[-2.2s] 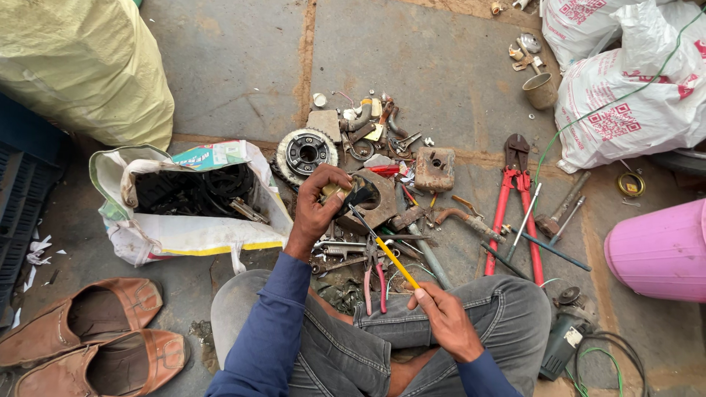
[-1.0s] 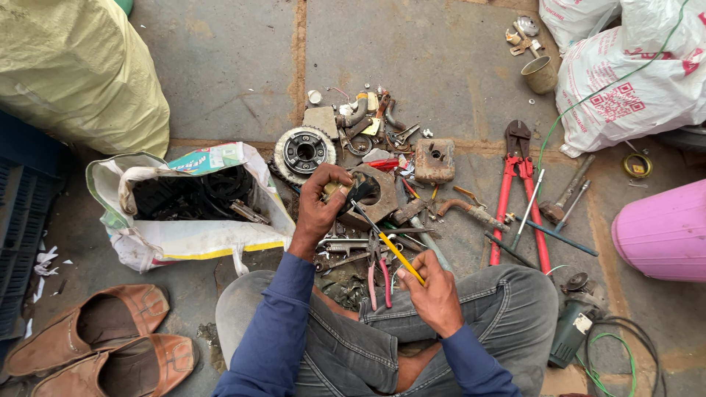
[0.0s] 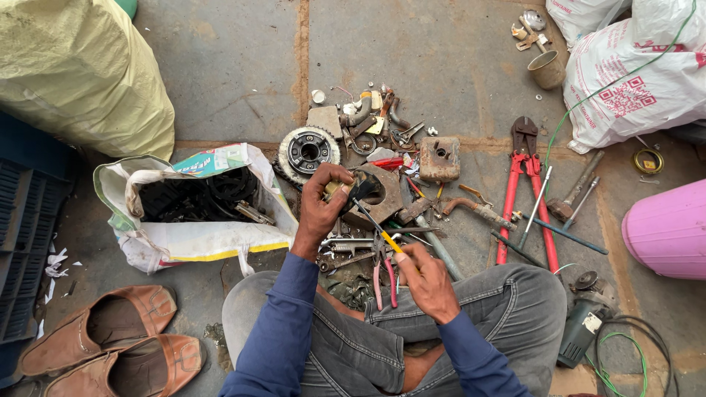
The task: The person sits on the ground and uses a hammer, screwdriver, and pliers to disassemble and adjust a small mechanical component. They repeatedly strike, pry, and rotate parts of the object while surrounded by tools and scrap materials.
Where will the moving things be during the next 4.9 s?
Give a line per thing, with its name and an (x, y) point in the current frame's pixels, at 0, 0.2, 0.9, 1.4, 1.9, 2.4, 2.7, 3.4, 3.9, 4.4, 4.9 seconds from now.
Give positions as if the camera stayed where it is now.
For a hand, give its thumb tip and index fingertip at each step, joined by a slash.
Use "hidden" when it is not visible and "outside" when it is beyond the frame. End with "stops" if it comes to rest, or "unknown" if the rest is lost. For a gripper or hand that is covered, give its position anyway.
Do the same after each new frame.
long yellow screwdriver with green handle: (407, 260) (406, 260) (410, 261) (411, 260) (417, 257) (420, 253) (407, 221) (382, 196) (409, 217) (438, 267) (401, 254)
small round black and brass mechanical component: (350, 191) (348, 191) (349, 192) (347, 193) (350, 193) (345, 194) (361, 197) (355, 203) (330, 185) stops
left hand: (345, 191)/(348, 184) (344, 190)/(346, 184) (343, 191)/(346, 184) (343, 191)/(346, 185) (344, 190)/(348, 184) (329, 171)/(345, 171) (346, 177)/(363, 180) (351, 178)/(358, 185) (313, 169)/(326, 163) (304, 159)/(330, 162) (304, 159)/(332, 160)
right hand: (401, 256)/(400, 258) (398, 255)/(397, 260) (396, 258)/(402, 257) (400, 255)/(408, 256) (401, 248)/(411, 249) (405, 243)/(413, 241) (385, 213)/(387, 205) (365, 200)/(372, 200) (386, 213)/(387, 207) (431, 273)/(419, 267) (408, 310)/(412, 283)

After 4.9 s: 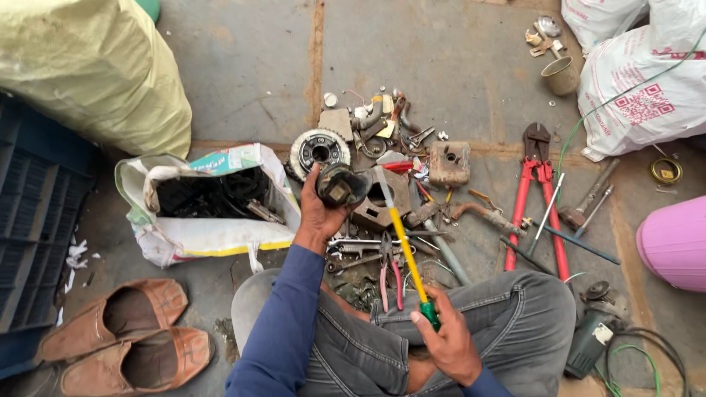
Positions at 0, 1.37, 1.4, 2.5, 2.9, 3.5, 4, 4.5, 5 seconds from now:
long yellow screwdriver with green handle: (408, 256) (404, 263) (404, 263) (403, 269) (402, 266) (401, 275) (396, 277) stops
left hand: (315, 160)/(342, 162) (333, 167)/(339, 166) (333, 167)/(339, 166) (333, 169)/(340, 170) (333, 174)/(338, 172) (336, 173)/(343, 173) (333, 173)/(341, 175) (334, 173)/(337, 178) (334, 174)/(335, 181)
right hand: (413, 312)/(418, 285) (450, 306)/(431, 288) (450, 306)/(430, 289) (427, 312)/(421, 296) (440, 320)/(431, 297) (446, 315)/(426, 312) (442, 313)/(419, 307) (442, 310)/(414, 298) (437, 317)/(415, 300)

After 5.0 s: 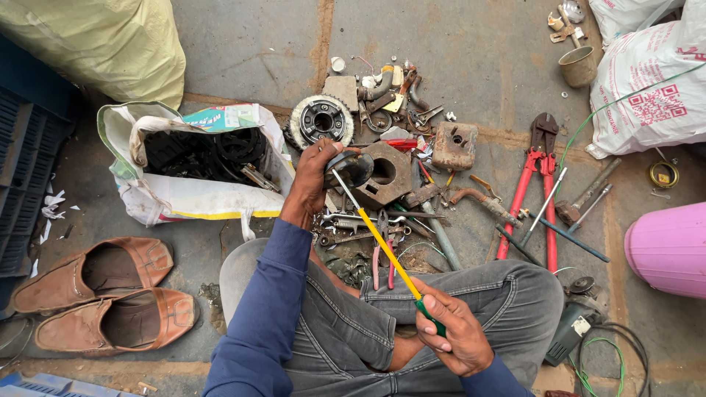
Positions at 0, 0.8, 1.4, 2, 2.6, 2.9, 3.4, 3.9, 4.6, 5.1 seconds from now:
long yellow screwdriver with green handle: (390, 256) (396, 258) (401, 257) (411, 246) (417, 243) (419, 244) (417, 248) (415, 246) (409, 247) (402, 248)
left hand: (337, 143)/(338, 151) (346, 148)/(344, 154) (348, 145)/(347, 153) (343, 156)/(348, 143) (346, 156)/(349, 144) (346, 157)/(348, 145) (345, 158)/(345, 144) (341, 158)/(343, 143) (335, 156)/(338, 142) (333, 153)/(336, 142)
right hand: (429, 299)/(408, 280) (437, 304)/(412, 310) (430, 310)/(426, 284) (445, 298)/(430, 291) (462, 298)/(448, 285) (453, 301)/(457, 280) (459, 294)/(442, 297) (449, 293)/(444, 288) (449, 286)/(431, 295) (426, 283)/(432, 268)

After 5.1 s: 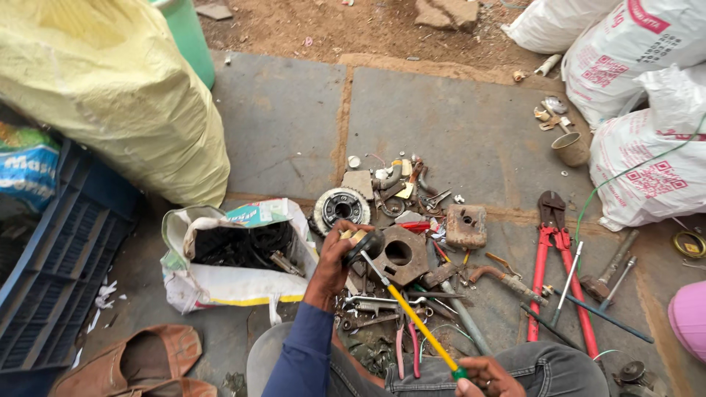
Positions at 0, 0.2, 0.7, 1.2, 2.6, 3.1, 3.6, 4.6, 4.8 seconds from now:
long yellow screwdriver with green handle: (426, 333) (424, 338) (423, 344) (421, 339) (431, 362) (432, 374) (428, 376) (412, 385) (410, 382)
small round black and brass mechanical component: (363, 244) (363, 245) (367, 250) (365, 250) (396, 265) (399, 273) (397, 274) (393, 278) (390, 278)
left hand: (352, 242)/(354, 232) (353, 244)/(355, 232) (357, 247)/(359, 236) (356, 246)/(358, 235) (400, 270)/(401, 258) (399, 277)/(400, 266) (396, 278)/(400, 264) stops
right hand: (455, 372)/(459, 354) (445, 368)/(432, 354) (448, 390)/(446, 375) (443, 385)/(444, 373) (427, 380)/(430, 370) (428, 390)/(425, 386) (417, 390)/(416, 376) outside/(403, 391) (409, 395)/(404, 385)

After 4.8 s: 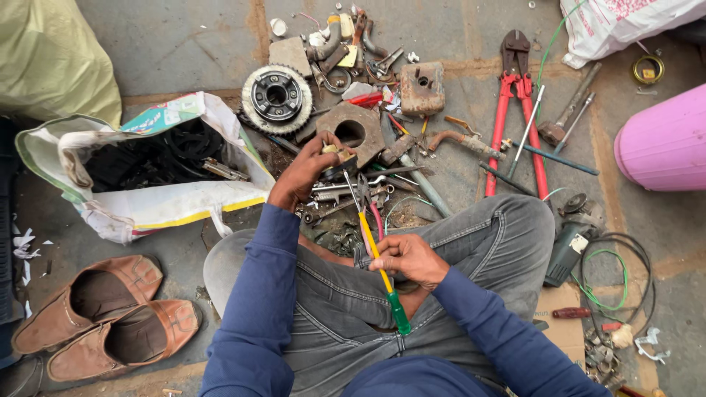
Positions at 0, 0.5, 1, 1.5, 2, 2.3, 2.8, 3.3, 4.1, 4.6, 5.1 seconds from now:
long yellow screwdriver with green handle: (375, 253) (375, 252) (375, 235) (376, 237) (375, 239) (375, 243) (386, 230) (395, 217) (390, 174) (385, 174) (384, 169)
small round black and brass mechanical component: (339, 159) (350, 159) (342, 151) (343, 155) (342, 155) (341, 153) (330, 149) (330, 145) (344, 146) stops
left hand: (340, 157)/(345, 146) (353, 161)/(355, 147) (344, 157)/(344, 140) (347, 159)/(349, 143) (346, 158)/(347, 141) (346, 155)/(346, 140) (334, 147)/(334, 132) (335, 142)/(333, 127) (356, 160)/(348, 126) (357, 163)/(342, 125) (358, 159)/(339, 123)
right hand: (375, 264)/(370, 256) (376, 255)/(366, 251) (381, 244)/(373, 239) (368, 251)/(369, 239) (366, 249)/(367, 243) (372, 249)/(367, 244) (374, 223)/(369, 233) (382, 207)/(385, 204) (364, 157)/(361, 159) (361, 153)/(361, 161) (360, 149)/(357, 157)

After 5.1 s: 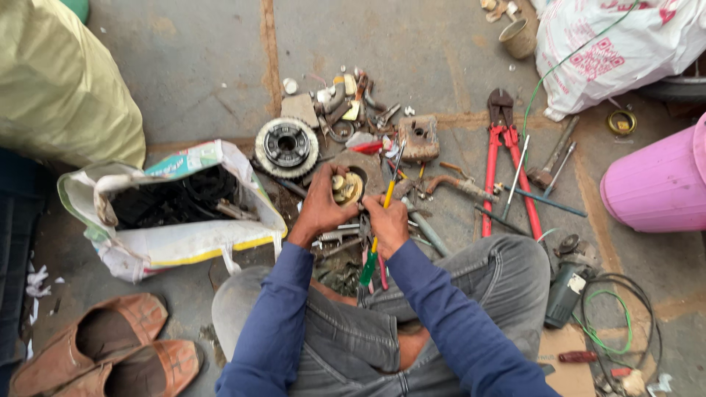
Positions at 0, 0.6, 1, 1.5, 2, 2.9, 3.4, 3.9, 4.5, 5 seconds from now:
long yellow screwdriver with green handle: (385, 212) (378, 214) (368, 218) (402, 257) (394, 227) (381, 235) (386, 239) (375, 250) (372, 257) (371, 259)
small round black and brass mechanical component: (347, 187) (309, 170) (299, 179) (307, 173) (305, 174) (311, 177) (306, 171) (304, 179) stops
left hand: (360, 202)/(343, 170) (314, 144)/(314, 146) (266, 147)/(314, 150) (275, 147)/(314, 147) (273, 143)/(312, 144) (293, 151)/(318, 153) (295, 151)/(306, 150) (295, 163)/(299, 158) (296, 157)/(302, 151) (290, 157)/(298, 153)
right hand: (362, 193)/(360, 201) (353, 195)/(356, 203) (339, 201)/(342, 202) (386, 257)/(377, 247) (397, 271)/(385, 250) (408, 273)/(407, 247) (424, 281)/(418, 249) (424, 285)/(414, 277) (416, 287)/(392, 273) (416, 287)/(391, 275)

